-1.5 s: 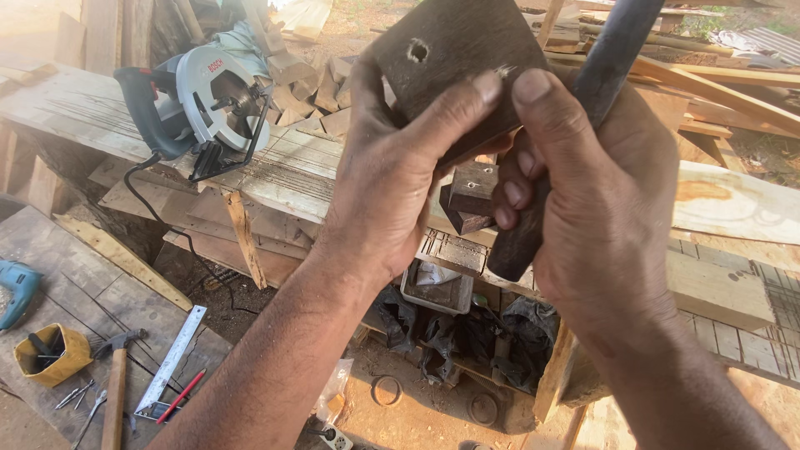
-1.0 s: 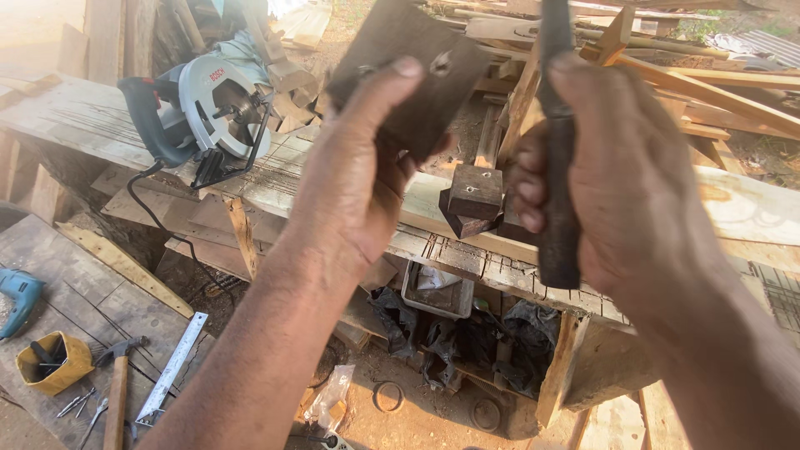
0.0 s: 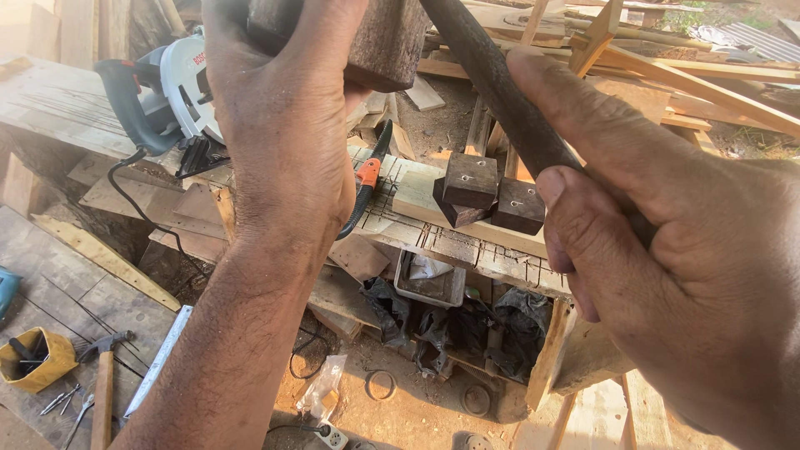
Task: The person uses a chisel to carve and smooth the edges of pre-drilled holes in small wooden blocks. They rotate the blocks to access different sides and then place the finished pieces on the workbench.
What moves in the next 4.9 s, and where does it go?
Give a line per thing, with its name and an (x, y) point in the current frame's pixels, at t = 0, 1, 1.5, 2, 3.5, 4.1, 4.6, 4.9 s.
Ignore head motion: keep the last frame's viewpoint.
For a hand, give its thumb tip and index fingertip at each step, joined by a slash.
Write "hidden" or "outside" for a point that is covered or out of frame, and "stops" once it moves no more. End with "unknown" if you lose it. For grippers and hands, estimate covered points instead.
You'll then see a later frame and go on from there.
dark wooden block with two holes: (362, 35) (378, 47) (389, 33) (383, 25) (390, 43) (408, 50) (415, 36) (417, 34)
dark-handled knife-like chisel: (550, 162) (560, 198) (576, 189) (581, 178) (582, 171) (608, 165) (629, 160) (644, 161)
left hand: outside (389, 35)/(341, 3) outside (377, 17)/outside (398, 17)/outside (419, 37)/(408, 20) (425, 9)/outside (431, 18)/outside
right hand: (558, 182)/(539, 81) (568, 197)/(527, 111) (585, 176)/(556, 77) (583, 184)/(549, 79) (603, 207)/(573, 114) (620, 171)/(589, 86) (616, 171)/(603, 91) (637, 171)/(602, 97)

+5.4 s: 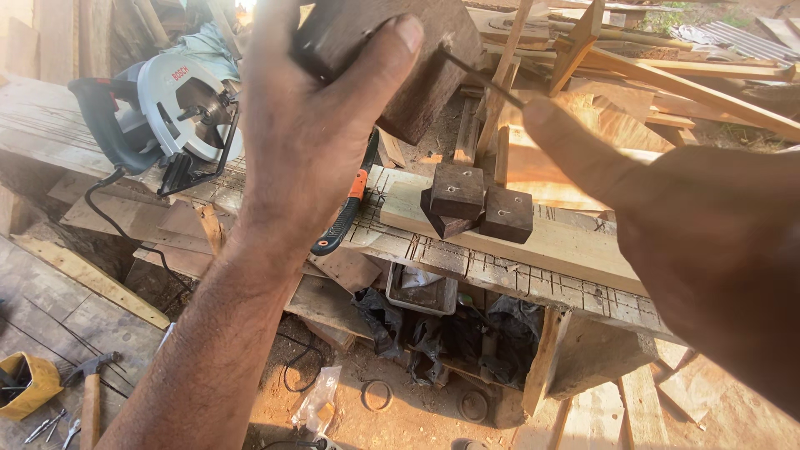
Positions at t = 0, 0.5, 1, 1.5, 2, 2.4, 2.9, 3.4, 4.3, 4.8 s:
dark wooden block with two holes: (390, 60) (417, 73) (461, 64) (335, 77) (327, 67) (332, 60) (339, 69) (366, 72) (390, 66) (401, 68)
dark-handled knife-like chisel: (515, 100) (655, 152) (556, 143) (579, 239) (634, 276) (606, 192) (544, 206) (564, 182) (593, 189) (585, 181)
left hand: (401, 52)/(368, 3) (407, 46)/(406, 25) (463, 80)/(397, 35) (281, 66)/(317, 58) (292, 76)/(297, 22) (257, 13)/outside (264, 25)/outside (311, 59)/outside (344, 57)/(326, 21) (367, 70)/(326, 2)
right hand: (627, 214)/(581, 138) (633, 48)/(610, 78) (545, 55)/(525, 103) (586, 224)/(553, 232) (639, 314)/(627, 281) (658, 241)/(642, 274) (597, 227)/(618, 276) (595, 210)/(606, 251) (638, 198)/(659, 263) (620, 195)/(655, 249)

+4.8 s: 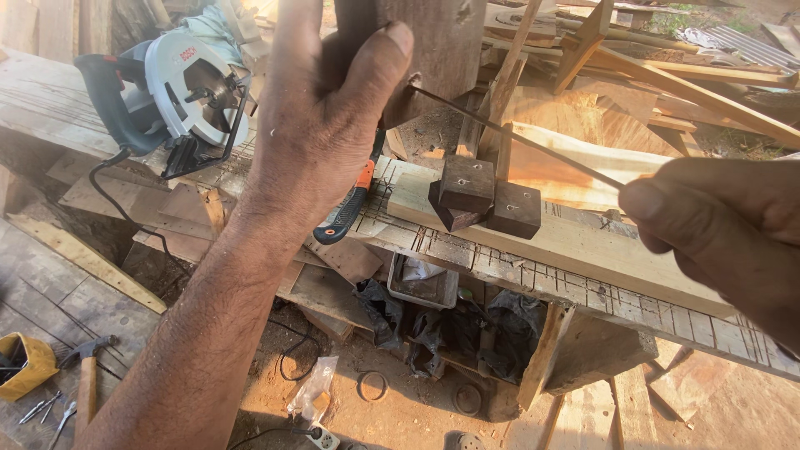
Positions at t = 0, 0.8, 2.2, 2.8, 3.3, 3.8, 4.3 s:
dark wooden block with two holes: (425, 53) (415, 38) (457, 52) (352, 50) (366, 48) (369, 44) (375, 43)
dark-handled knife-like chisel: (600, 176) (606, 176) (560, 109) (588, 145) (553, 189) (476, 108) (570, 185)
left hand: (394, 53)/outside (382, 24)/outside (430, 72)/(416, 45) (350, 75)/(363, 67) (319, 38)/(348, 13) (347, 32)/outside (366, 44)/outside
right hand: (636, 192)/(667, 246) (657, 190)/(677, 244) (500, 89)/(493, 110) (607, 173)/(587, 188) (567, 228)/(557, 135) (562, 183)/(502, 109) (576, 178)/(517, 107)

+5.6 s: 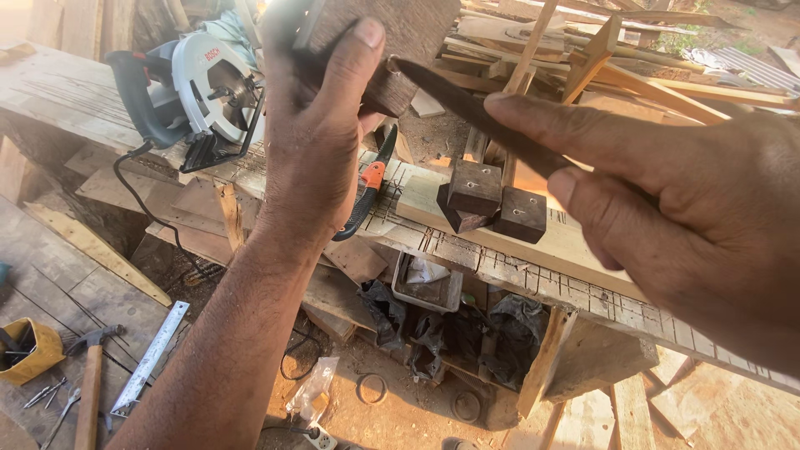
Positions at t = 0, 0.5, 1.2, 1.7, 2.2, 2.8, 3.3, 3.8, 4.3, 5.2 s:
dark wooden block with two holes: (381, 44) (361, 47) (381, 61) (379, 71) (386, 65) (384, 62) (390, 62) (388, 57) (396, 57) (386, 80)
dark-handled knife-like chisel: (540, 157) (581, 136) (545, 182) (535, 210) (553, 216) (604, 213) (560, 241) (572, 228) (561, 218) (575, 170)
left hand: (367, 48)/(330, 6) (340, 29)/(344, 18) (365, 63)/(362, 47) (363, 64)/(333, 52) (386, 65)/(353, 26) (366, 71)/(340, 36) (384, 69)/(339, 21) (380, 66)/(336, 26) (383, 55)/(331, 3) (392, 77)/(371, 67)
right hand: (571, 193)/(533, 127) (591, 147)/(552, 57) (544, 201)/(532, 122) (557, 231)/(527, 156) (575, 217)/(526, 149) (624, 173)/(533, 136) (573, 222)/(512, 156) (548, 194)/(519, 246) (576, 224)/(526, 147) (583, 182)/(556, 178)

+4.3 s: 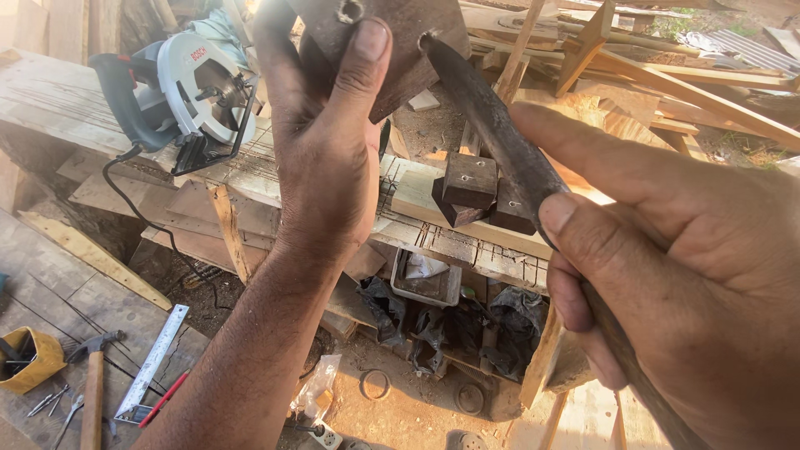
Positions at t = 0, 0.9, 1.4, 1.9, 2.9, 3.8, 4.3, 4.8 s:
dark wooden block with two holes: (381, 50) (374, 74) (387, 78) (442, 83) (402, 67) (397, 64) (408, 64) (417, 66)
dark-handled knife-like chisel: (552, 210) (568, 160) (601, 171) (547, 148) (517, 231) (500, 160) (513, 166) (515, 191)
left hand: (367, 49)/outside (379, 71)/(359, 61) (365, 68)/(335, 46) (428, 72)/(381, 24) (367, 53)/(376, 30) (371, 44)/(372, 20) (383, 49)/(382, 26) (412, 75)/(388, 33)
right hand: (568, 216)/(516, 139) (575, 172)/(549, 169) (582, 176)/(559, 156) (504, 132)/(535, 187) (519, 255)/(509, 175) (534, 218)/(514, 142) (544, 217)/(521, 141) (543, 241)/(516, 165)

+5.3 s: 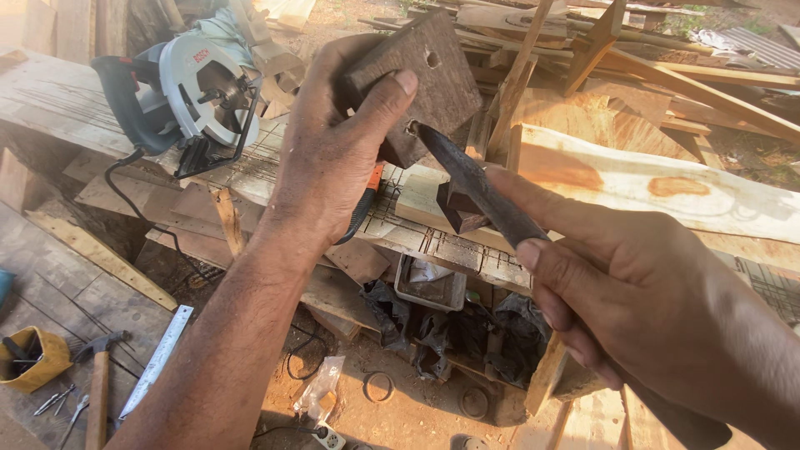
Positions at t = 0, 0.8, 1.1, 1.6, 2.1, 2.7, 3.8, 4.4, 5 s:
dark wooden block with two holes: (415, 87) (341, 82) (285, 72) (194, 74) (184, 69) (208, 65) (242, 61) (276, 60) (262, 55)
dark-handled knife-like chisel: (531, 240) (614, 269) (501, 369) (541, 166) (453, 160) (455, 167) (485, 144) (487, 171) (503, 134)
left hand: (402, 83)/(389, 44) (334, 114)/(328, 77) (248, 77)/(278, 62) (127, 84)/(174, 36) (144, 107)/outside (180, 105)/outside (222, 103)/outside (267, 121)/outside (251, 94)/outside
right hand: (526, 257)/(501, 190) (620, 283)/(598, 301) (506, 402)/(498, 364) (583, 199)/(562, 202) (477, 174)/(515, 209) (479, 168)/(524, 218) (525, 142)/(560, 204) (505, 155)/(552, 223) (531, 131)/(563, 191)

